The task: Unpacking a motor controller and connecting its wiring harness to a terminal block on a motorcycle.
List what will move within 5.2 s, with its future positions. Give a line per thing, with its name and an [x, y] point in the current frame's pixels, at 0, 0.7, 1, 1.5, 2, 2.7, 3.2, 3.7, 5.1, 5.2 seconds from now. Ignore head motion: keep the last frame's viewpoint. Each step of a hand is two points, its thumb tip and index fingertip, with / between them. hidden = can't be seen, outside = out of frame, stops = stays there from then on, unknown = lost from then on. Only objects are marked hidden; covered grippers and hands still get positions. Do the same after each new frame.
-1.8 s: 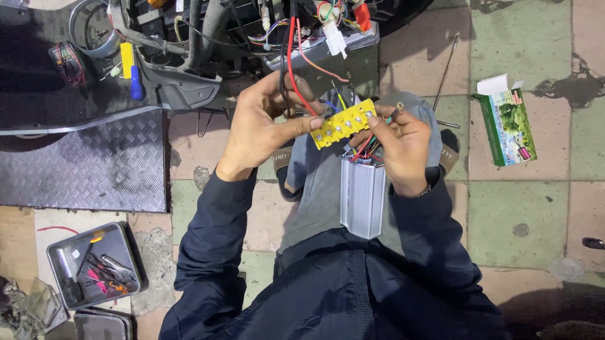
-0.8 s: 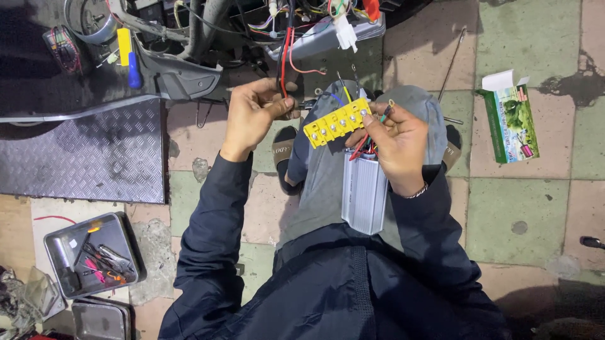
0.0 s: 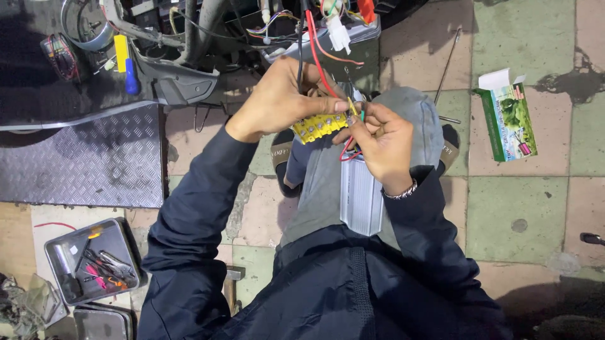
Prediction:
yellow terminal block: [323, 124] [335, 125] [328, 134] [394, 179] [387, 169] [349, 140] [353, 127] [348, 124] stops
silver motor controller with wires: [361, 195] [369, 199] [373, 221] [393, 241] [381, 220] [366, 215] [381, 243] stops
thick red cable: [316, 59] [314, 52] [319, 57] [421, 104] [421, 100] [354, 75] [338, 68] [333, 66] stops
black cable: [301, 59] [300, 57] [298, 60] [349, 73] stops
left hand: [342, 109]/[341, 101] [349, 105]/[344, 94] [345, 111]/[341, 99] [338, 131]/[342, 129] [345, 135]/[345, 136] [307, 125]/[302, 113] [361, 132]/[363, 129] [359, 133]/[356, 126] [363, 132]/[361, 126] [366, 133]/[361, 128]
right hand: [353, 124]/[350, 112] [358, 132]/[361, 117] [358, 132]/[359, 126] [432, 176]/[435, 164] [420, 167]/[426, 155] [381, 147]/[381, 133] [372, 144]/[372, 126] [366, 146]/[368, 124] [364, 141]/[365, 120] [363, 142]/[364, 120]

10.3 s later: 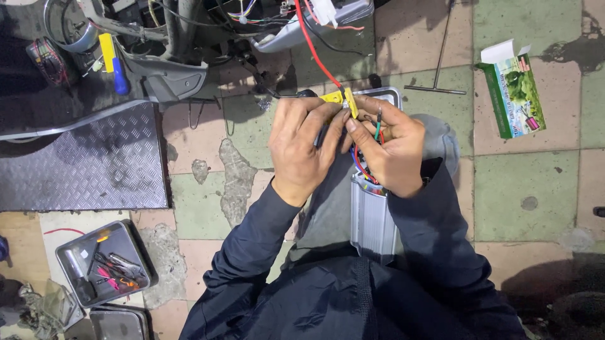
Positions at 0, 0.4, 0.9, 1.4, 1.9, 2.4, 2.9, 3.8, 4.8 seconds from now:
yellow terminal block: [332, 101] [333, 102] [338, 96] [335, 103] [334, 94] [331, 94] [329, 97] [350, 85] [359, 76]
silver motor controller with wires: [373, 219] [373, 218] [373, 218] [379, 217] [378, 212] [376, 211] [373, 210] [369, 210] [375, 201]
thick red cable: [311, 47] [310, 48] [318, 47] [327, 53] [331, 50] [331, 50] [331, 50] [359, 36] [365, 26]
left hand: [345, 113]/[342, 101] [348, 112]/[349, 104] [352, 105]/[348, 99] [314, 104]/[307, 96] [342, 139]/[346, 127] [348, 135]/[347, 125] [356, 133]/[350, 117] [322, 127]/[319, 123] [333, 107]/[317, 90]
right hand: [349, 123]/[350, 100] [351, 122]/[351, 102] [355, 118]/[362, 97] [371, 125]/[365, 97] [388, 135]/[393, 95] [378, 119]/[386, 97] [364, 117]/[372, 105] [378, 88]/[380, 75] [388, 79]/[394, 63]

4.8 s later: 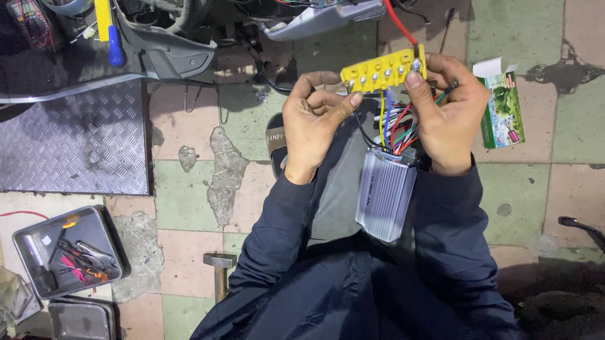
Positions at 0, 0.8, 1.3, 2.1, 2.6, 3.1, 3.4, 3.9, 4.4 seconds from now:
yellow terminal block: [383, 72] [380, 70] [392, 55] [399, 63] [392, 64] [391, 65] [392, 65] [396, 67] [462, 96]
silver motor controller with wires: [386, 195] [384, 194] [380, 195] [387, 203] [383, 201] [376, 201] [376, 201] [378, 202] [403, 193]
thick red cable: [398, 23] [397, 19] [416, 4] [411, 6] [401, 0] [390, 7] [395, 7] [402, 11] [484, 47]
black cable: [412, 11] [412, 11] hidden hidden hidden [347, 25] [348, 20] [340, 25] [408, 66]
left hand: [354, 100]/[337, 82] [362, 103]/[348, 101] [373, 79]/[359, 74] [355, 82]/[359, 69] [393, 34]/[386, 34] [352, 65]/[343, 63] [361, 56]/[346, 58] [357, 58]/[348, 56] [343, 120]/[344, 117]
right hand: [411, 78]/[418, 63] [412, 76]/[439, 49] [365, 98]/[371, 87] [375, 84]/[394, 74] [372, 92]/[388, 67] [362, 94]/[389, 67] [366, 93]/[393, 63] [369, 93]/[393, 71] [428, 122]/[454, 100]

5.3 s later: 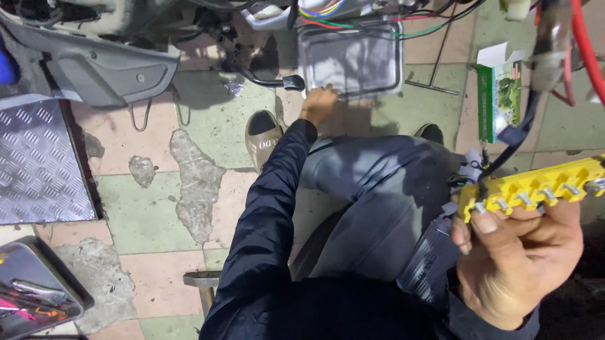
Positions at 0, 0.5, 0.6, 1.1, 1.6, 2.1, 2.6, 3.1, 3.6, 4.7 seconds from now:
yellow terminal block: [537, 189] [511, 185] [510, 181] [474, 146] [452, 161] [454, 171] [463, 177] [467, 178] [454, 173] [449, 166]
silver motor controller with wires: [425, 260] [426, 270] [427, 269] [414, 275] [400, 291] [409, 304] [416, 317] [408, 306] [411, 311] [412, 304]
thick red cable: [586, 52] [535, 90] [533, 85] [484, 38] [429, 31] [436, 54] [462, 71] [452, 60] [450, 70] [447, 69]
black cable: [520, 132] [465, 127] [462, 124] [394, 106] [342, 80] [339, 97] [350, 109] [343, 97] [341, 106] [335, 100]
shallow metal tray: [351, 60] [338, 61] [337, 58] [357, 56] stops
left hand: [332, 101]/[333, 96] [326, 81]/[328, 78] [327, 82]/[328, 79] [306, 103]/[299, 96] [424, 243]/[434, 231] [417, 253]/[436, 224] [436, 264]/[433, 227] [447, 280]/[483, 247] [425, 239]/[434, 231] [422, 228]/[424, 221]
right hand: [490, 213]/[526, 197] [457, 213]/[503, 189] [454, 211]/[499, 190] [425, 184]/[468, 159] [380, 167]/[430, 134] [389, 179]/[431, 134] [411, 183]/[446, 138] [422, 173]/[432, 132] [421, 175]/[433, 139] [414, 171]/[428, 134]

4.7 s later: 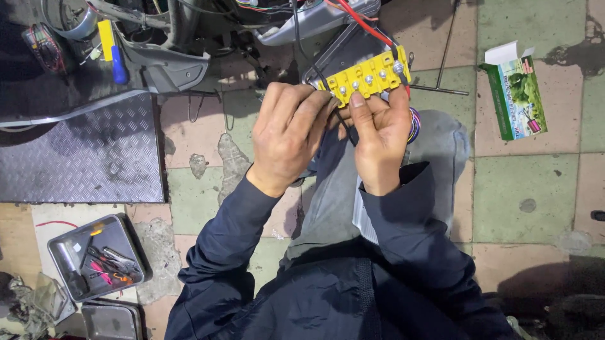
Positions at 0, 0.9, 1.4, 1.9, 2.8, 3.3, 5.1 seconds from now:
yellow terminal block: [366, 77] [367, 75] [357, 71] [344, 76] [358, 71] [358, 76] [463, 145]
silver motor controller with wires: [365, 210] [365, 207] [373, 199] [379, 196] [376, 202] [379, 201] [403, 215]
thick red cable: [366, 25] [372, 27] [366, 23] [340, 31] [366, 20] [362, 21] [494, 59]
black cable: [301, 47] [302, 46] [297, 42] [282, 46] [302, 39] [305, 41] [450, 93]
left hand: [333, 99]/[331, 90] [331, 106]/[340, 89] [338, 96]/[339, 79] [321, 94]/[330, 72] [351, 89]/[349, 66] [351, 93]/[351, 72] [356, 109]/[358, 107]
right hand: [359, 99]/[371, 77] [358, 98]/[372, 76] [364, 149]/[369, 112] [402, 101]/[401, 74] [383, 104]/[383, 99] [384, 94]/[380, 99] [480, 151]/[521, 124]

